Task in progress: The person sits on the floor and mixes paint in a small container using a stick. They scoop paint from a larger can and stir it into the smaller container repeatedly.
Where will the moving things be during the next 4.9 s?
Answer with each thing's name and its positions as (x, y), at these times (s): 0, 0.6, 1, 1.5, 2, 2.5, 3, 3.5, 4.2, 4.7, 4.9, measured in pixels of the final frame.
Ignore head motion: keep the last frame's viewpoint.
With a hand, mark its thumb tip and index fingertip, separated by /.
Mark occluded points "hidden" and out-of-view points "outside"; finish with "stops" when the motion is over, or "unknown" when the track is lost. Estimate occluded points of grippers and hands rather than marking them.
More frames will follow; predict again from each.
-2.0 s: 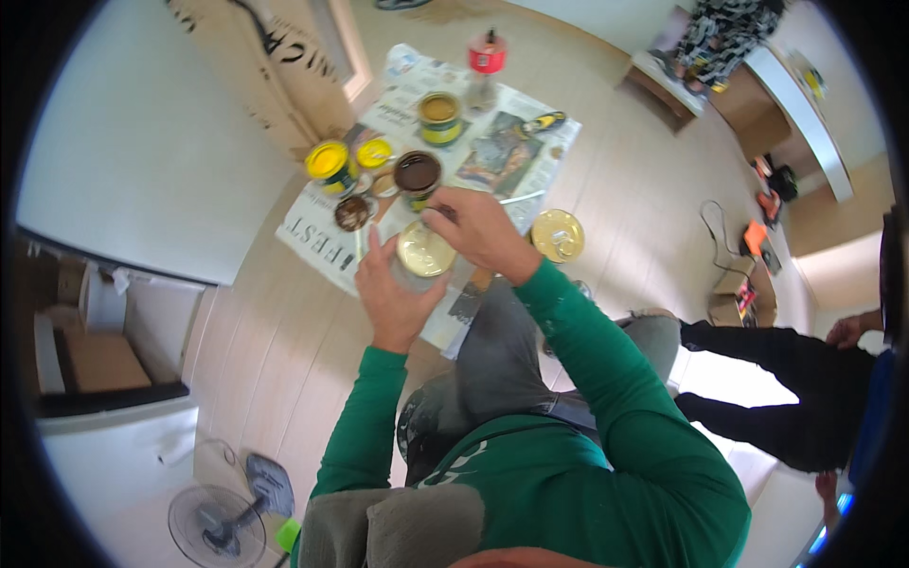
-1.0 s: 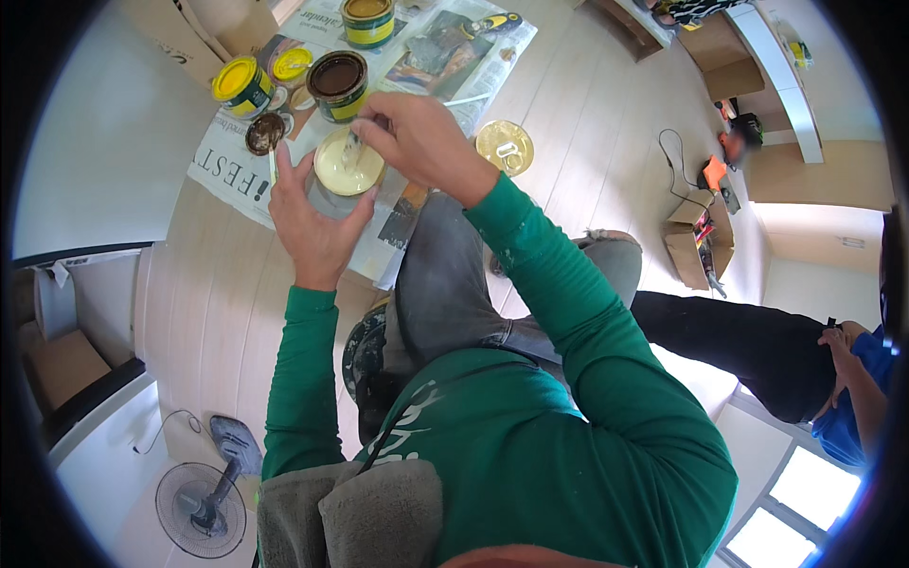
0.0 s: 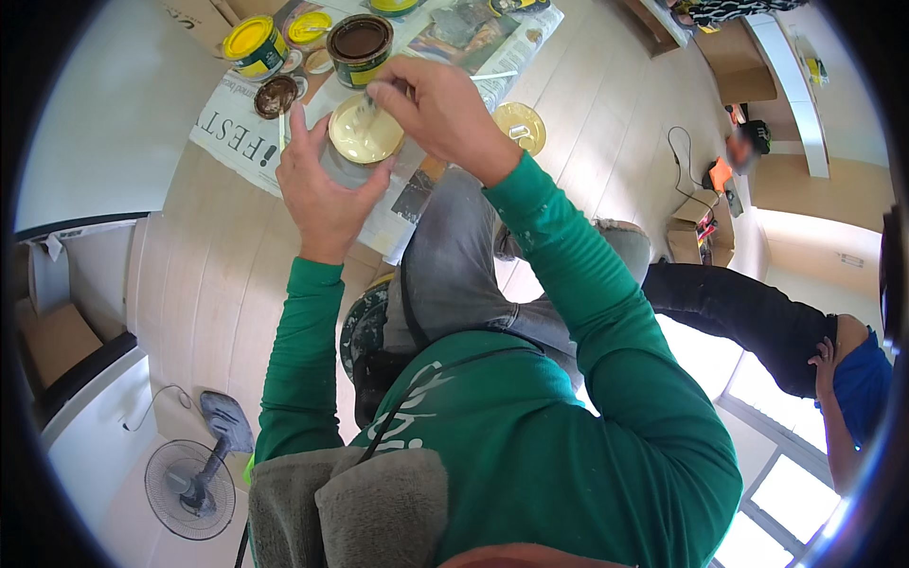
small paint-stained mixing brush: (374, 102) (375, 105) (398, 90) (386, 106) (395, 111) (391, 102) stops
white stick with brown paint tip: (281, 124) (281, 124) (281, 124) (281, 124) (281, 124) (259, 114) (308, 101) (394, 3) (397, 21) (403, 26) (404, 27)
left hand: (387, 160)/(296, 104) (386, 161)/(296, 105) (386, 159)/(295, 104) (386, 161)/(295, 105) (295, 136)/(270, 131) (263, 129)/(262, 136) (303, 124)/(319, 105) (298, 158)/(271, 129) (321, 166)/(278, 124) (388, 157)/(299, 97) (389, 152)/(298, 96)
right hand: (378, 89)/(387, 78) (388, 92)/(396, 88) (428, 69)/(431, 64) (393, 91)/(400, 84) (408, 95)/(416, 89) (422, 98)/(428, 89) (356, 126)/(343, 121) (440, 10)/(430, 13) (423, 11)/(421, 23) (441, 19)/(434, 37) (443, 22)/(434, 40)

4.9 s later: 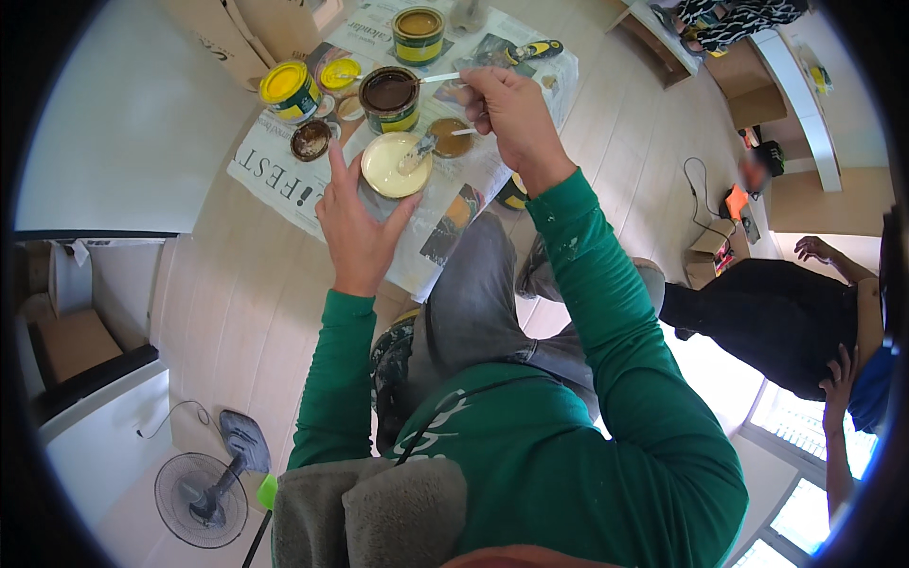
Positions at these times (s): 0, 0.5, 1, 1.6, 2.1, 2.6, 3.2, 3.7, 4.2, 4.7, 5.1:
small paint-stained mixing brush: (420, 151) (420, 151) (420, 151) (420, 151) (402, 147) (426, 144) (405, 152) (423, 134) (407, 143) (419, 154) (417, 142)
white stick with brown paint tip: (430, 80) (421, 147) (377, 138) (317, 156) stops
left hand: (418, 197)/(333, 141) (417, 196)/(329, 142) (340, 208)/(278, 184) (317, 208)/(268, 190) (421, 192)/(335, 137) (415, 193)/(328, 140) stops
right hand: (466, 73)/(458, 90) (443, 148)/(442, 138) (404, 151)/(401, 135) (346, 183)/(338, 161) (418, 123)/(429, 117) (436, 119)/(445, 120) (420, 134)/(428, 135) (431, 117)/(442, 117) (423, 126)/(433, 123) (433, 127)/(443, 124) (430, 123)/(438, 123)

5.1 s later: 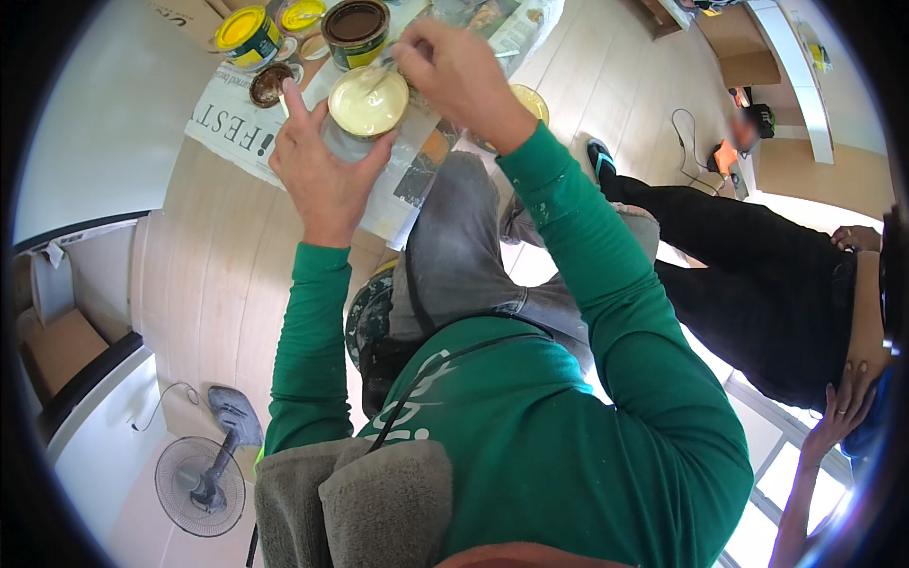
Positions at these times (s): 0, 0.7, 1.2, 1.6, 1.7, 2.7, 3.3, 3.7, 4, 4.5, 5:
small paint-stained mixing brush: (388, 68) (407, 78) (393, 67) (407, 61) (394, 81) (394, 64) (391, 65) (398, 79) (406, 76) (389, 63) (382, 78)
right hand: (404, 56)/(413, 56) (412, 59)/(422, 60) (405, 54)/(415, 52) (417, 50)/(430, 48) (405, 65)/(417, 62) (410, 55)/(418, 55) (408, 56)/(417, 58) (410, 65)/(418, 65) (413, 60)/(423, 63) (404, 51)/(413, 46) (398, 63)/(407, 57)

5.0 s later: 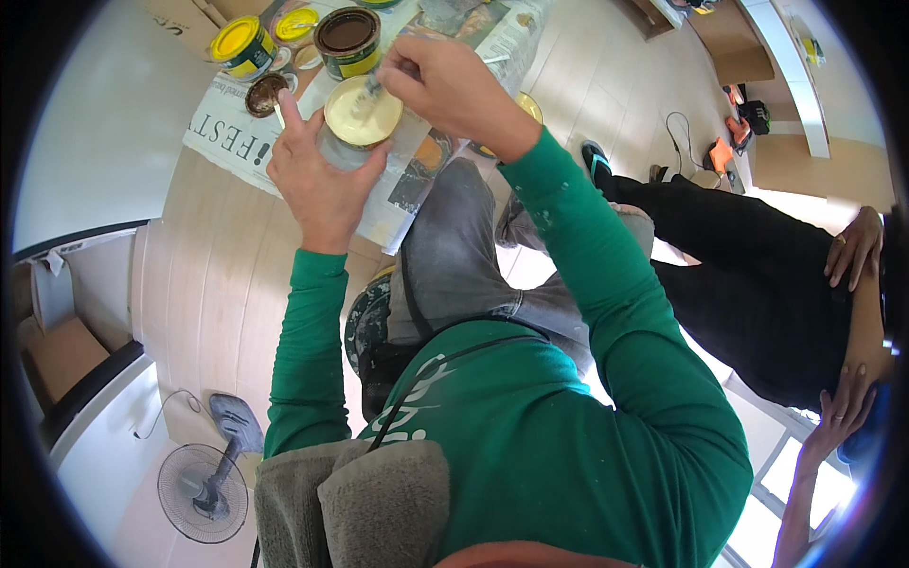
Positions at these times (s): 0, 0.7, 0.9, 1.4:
small paint-stained mixing brush: (374, 85) (380, 68) (377, 87) (401, 78)

